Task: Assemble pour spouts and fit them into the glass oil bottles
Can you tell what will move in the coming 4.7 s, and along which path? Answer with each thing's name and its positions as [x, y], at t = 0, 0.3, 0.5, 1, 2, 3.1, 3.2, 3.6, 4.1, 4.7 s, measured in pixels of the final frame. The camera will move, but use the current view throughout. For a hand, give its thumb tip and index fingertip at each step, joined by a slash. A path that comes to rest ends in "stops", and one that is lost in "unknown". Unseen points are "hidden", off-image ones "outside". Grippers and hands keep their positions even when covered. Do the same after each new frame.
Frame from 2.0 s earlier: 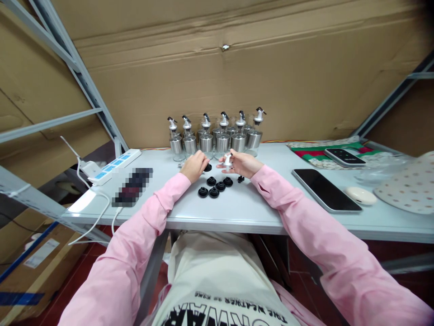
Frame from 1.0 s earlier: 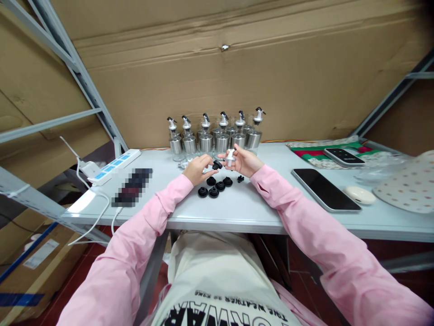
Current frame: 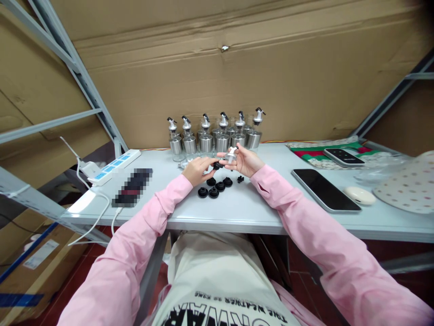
silver pour spout: [231, 156] [228, 156] [225, 158] [224, 160] [221, 163] hidden hidden [215, 168] [215, 173] [215, 174]
left hand: [214, 169]/[218, 163] [216, 171]/[219, 162] [217, 170]/[219, 162] [216, 173]/[221, 157] [214, 176]/[218, 166] [209, 167]/[216, 156] [210, 168]/[216, 155] [212, 169]/[210, 165] [212, 173]/[207, 172] [211, 174]/[207, 172]
right hand: [235, 143]/[229, 152] [233, 144]/[228, 151] [230, 148]/[225, 153] [226, 151]/[222, 156] [222, 155]/[221, 160] [217, 165]/[217, 159] [216, 167]/[216, 161] [216, 170]/[217, 163] [218, 173]/[216, 166] [218, 172]/[217, 168]

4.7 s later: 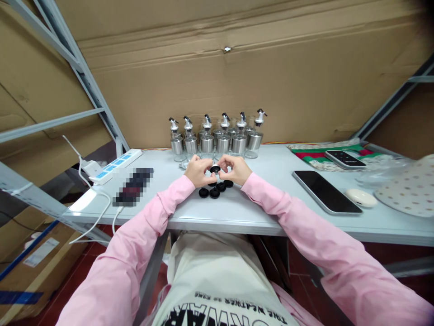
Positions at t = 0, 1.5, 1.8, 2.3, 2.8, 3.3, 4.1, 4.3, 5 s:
silver pour spout: [216, 175] [212, 160] [209, 163] [209, 165] [211, 165] stops
round black stopper: [215, 169] [208, 164] [205, 167] [206, 170] [207, 170] [207, 170] [208, 170] stops
black spout lever: hidden [226, 164] [228, 168] [225, 169] [217, 156] [216, 158] stops
left hand: [212, 174]/[208, 173] [208, 168]/[214, 155] [204, 170]/[212, 153] [206, 172]/[214, 153] [209, 172]/[215, 151] [209, 172]/[216, 155] stops
right hand: [219, 173]/[218, 169] [228, 166]/[224, 166] [227, 169]/[228, 170] [228, 168]/[228, 169] [218, 161]/[223, 159] [216, 167]/[220, 162] [219, 164]/[219, 161] [221, 167]/[215, 161] [216, 164]/[212, 163]

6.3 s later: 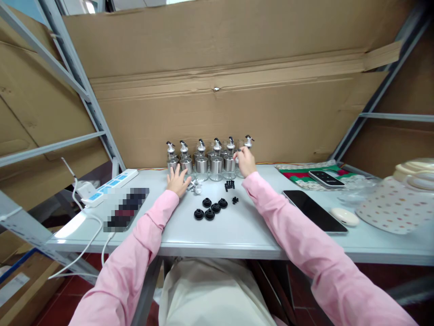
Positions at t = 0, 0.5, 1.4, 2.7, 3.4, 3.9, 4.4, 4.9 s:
silver pour spout: [237, 158] hidden hidden [251, 197] [253, 148] [251, 147] [248, 145] [245, 144]
black spout lever: hidden hidden [270, 174] hidden [255, 141] [253, 140] [250, 139] [247, 138]
glass oil bottle with steel sleeve: hidden hidden [251, 210] [248, 225] [248, 169] [246, 167] [244, 165] [242, 163]
left hand: [190, 178]/[187, 170] [191, 177]/[188, 170] [254, 239]/[228, 193] [255, 244]/[241, 201] [181, 169]/[165, 160] [187, 174]/[166, 164] [184, 174]/[166, 162] [187, 174]/[164, 158]
right hand: [237, 152]/[237, 155] [249, 146]/[244, 143] [255, 175]/[261, 178] [246, 178]/[248, 187] [246, 157]/[250, 151] unknown

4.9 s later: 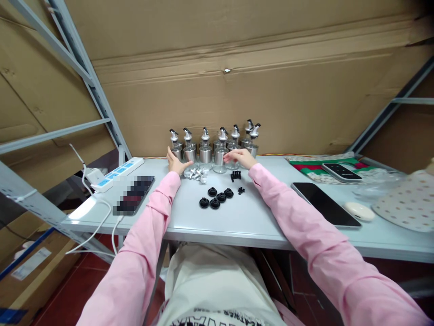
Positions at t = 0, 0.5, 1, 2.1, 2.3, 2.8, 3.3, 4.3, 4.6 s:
small black spout cap: hidden hidden hidden hidden hidden hidden [236, 185] [224, 167] [223, 171]
left hand: [192, 163]/[169, 147] [194, 164]/[172, 145] [191, 157]/[184, 144] [211, 178]/[213, 174] [213, 179]/[213, 179] [212, 179]/[212, 181] stops
right hand: [228, 155]/[225, 159] [222, 164]/[216, 163] [216, 169]/[212, 168] [221, 168]/[219, 169] [219, 171]/[219, 172] [231, 182]/[233, 182] [236, 189]/[237, 187] [224, 168]/[225, 169] [222, 168]/[226, 170]

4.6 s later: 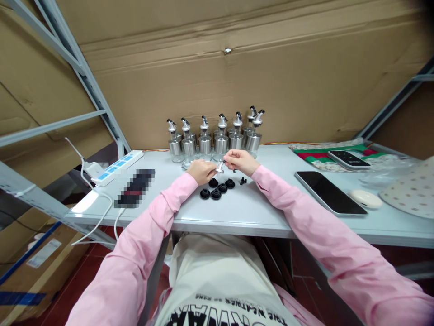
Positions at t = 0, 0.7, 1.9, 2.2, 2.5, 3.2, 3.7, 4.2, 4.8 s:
silver pour spout: [220, 168] [221, 166] [229, 160] [230, 160] [230, 159] [227, 154] [224, 154] stops
small black spout cap: [224, 161] [222, 159] [231, 150] [231, 150] [232, 149] [232, 149] [230, 149] [230, 150] hidden
round black stopper: [214, 183] [214, 183] [214, 183] [214, 183] [213, 182] [210, 175] [217, 158] [217, 156] [218, 160]
left hand: [215, 171]/[211, 174] [216, 167]/[213, 170] [199, 167]/[201, 165] [213, 178]/[215, 176] [213, 180]/[219, 182] [210, 173]/[212, 174] [213, 159]/[209, 161] [214, 161]/[209, 161] [216, 168]/[221, 156]
right hand: [223, 158]/[227, 160] [222, 157]/[223, 161] [229, 145]/[227, 156] [231, 146]/[227, 156] [232, 144]/[229, 154] [232, 144]/[231, 151] [229, 147]/[228, 151] [228, 146]/[227, 151] [228, 150]/[224, 154]

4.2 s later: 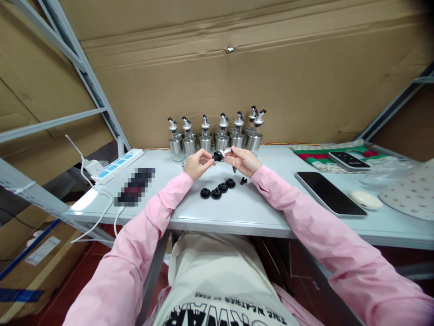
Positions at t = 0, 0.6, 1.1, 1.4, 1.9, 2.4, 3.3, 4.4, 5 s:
silver pour spout: [224, 153] [224, 156] [224, 157] [224, 157] [223, 157] [221, 157] [217, 156] hidden [215, 164]
left hand: [215, 160]/[209, 160] [217, 168]/[222, 155] [215, 168]/[220, 158] [215, 168]/[219, 158] [212, 165]/[219, 156] [217, 165]/[215, 153] [213, 161]/[212, 150] [218, 164]/[216, 155] [215, 164]/[215, 159]
right hand: [229, 146]/[228, 150] [228, 149]/[225, 154] [227, 150]/[224, 155] [226, 151]/[224, 155] [224, 154]/[221, 155] [219, 164]/[221, 159] [220, 161]/[225, 156] [218, 161]/[222, 157] [219, 163]/[217, 157]

